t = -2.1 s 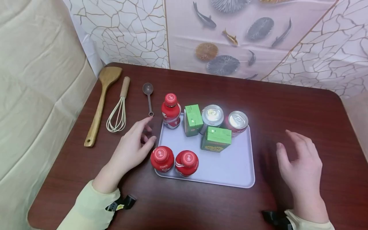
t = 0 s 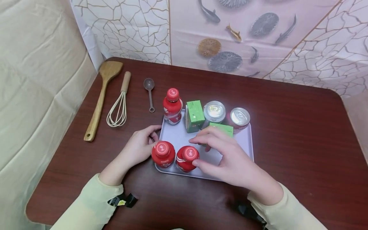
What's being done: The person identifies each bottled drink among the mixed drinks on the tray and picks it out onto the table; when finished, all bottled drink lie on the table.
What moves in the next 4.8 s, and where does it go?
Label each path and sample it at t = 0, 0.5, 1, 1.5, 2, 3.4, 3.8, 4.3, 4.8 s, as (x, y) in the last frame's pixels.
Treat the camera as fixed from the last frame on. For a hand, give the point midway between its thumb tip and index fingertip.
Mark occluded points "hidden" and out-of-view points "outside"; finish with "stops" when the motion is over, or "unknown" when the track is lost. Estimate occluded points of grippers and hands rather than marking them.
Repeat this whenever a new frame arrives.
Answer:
red drink bottle: (187, 159) (187, 159) (187, 159) (187, 160) (189, 160) (194, 162) (197, 162) (200, 162) (203, 163)
right hand: (195, 153) (190, 157) (190, 157) (189, 158) (191, 159) (198, 160) (201, 161) (204, 161) (208, 162)

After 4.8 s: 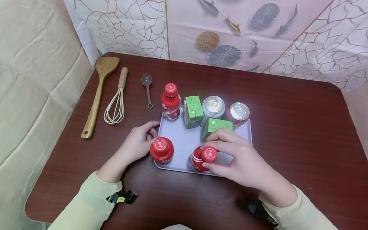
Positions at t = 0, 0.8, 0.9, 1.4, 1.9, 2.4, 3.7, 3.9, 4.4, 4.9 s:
red drink bottle: (202, 159) (207, 159) (208, 159) (213, 159) (217, 159) (223, 157) (234, 151) (237, 149) (243, 144) (247, 139)
right hand: (207, 158) (213, 159) (214, 159) (219, 160) (223, 160) (231, 159) (244, 153) (247, 151) (254, 145) (257, 138)

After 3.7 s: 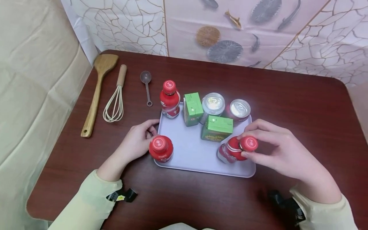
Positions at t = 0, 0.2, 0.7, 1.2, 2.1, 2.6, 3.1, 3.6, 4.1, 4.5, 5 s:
red drink bottle: (235, 149) (238, 147) (245, 142) (249, 137) (253, 129) (255, 127) (255, 127) (272, 117) (277, 115) (273, 115) (273, 116)
right hand: (245, 152) (248, 149) (255, 143) (258, 136) (263, 125) (266, 122) (267, 121) (287, 111) (292, 108) (288, 108) (287, 108)

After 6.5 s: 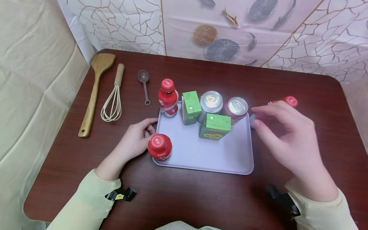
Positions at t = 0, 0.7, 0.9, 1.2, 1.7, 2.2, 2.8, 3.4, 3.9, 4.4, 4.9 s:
red drink bottle: (160, 147) (160, 147) (160, 147) (160, 147) (160, 147) (163, 147) (176, 150) (197, 151) (213, 150) (221, 149) (229, 149)
right hand: (257, 116) (204, 125) (188, 132) (172, 139) (160, 147) (164, 145) (178, 148) (200, 150) (218, 150) (228, 150) (237, 149)

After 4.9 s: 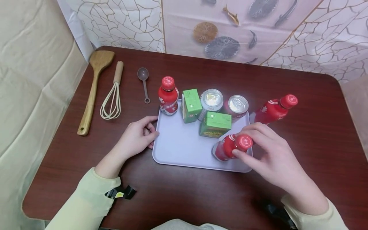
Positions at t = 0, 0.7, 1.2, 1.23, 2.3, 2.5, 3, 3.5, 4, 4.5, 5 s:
red drink bottle: (229, 147) (232, 144) (242, 137) (243, 136) (276, 134) (278, 134) (273, 134) stops
right hand: (238, 147) (242, 142) (254, 134) (255, 133) (296, 125) (297, 126) (290, 126) (289, 127) (298, 115) (248, 111) (199, 101)

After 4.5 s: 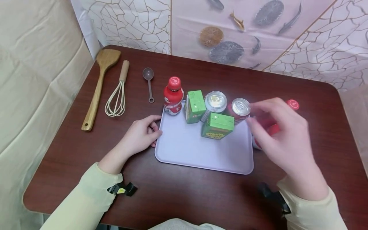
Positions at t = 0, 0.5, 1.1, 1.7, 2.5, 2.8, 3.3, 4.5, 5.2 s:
red drink bottle: (174, 96) (174, 96) (174, 96) (173, 96) (171, 102) (172, 111) (177, 129) (202, 145) (243, 148)
right hand: (252, 113) (204, 102) (178, 89) (178, 89) (172, 96) (172, 105) (178, 125) (210, 142) (256, 145)

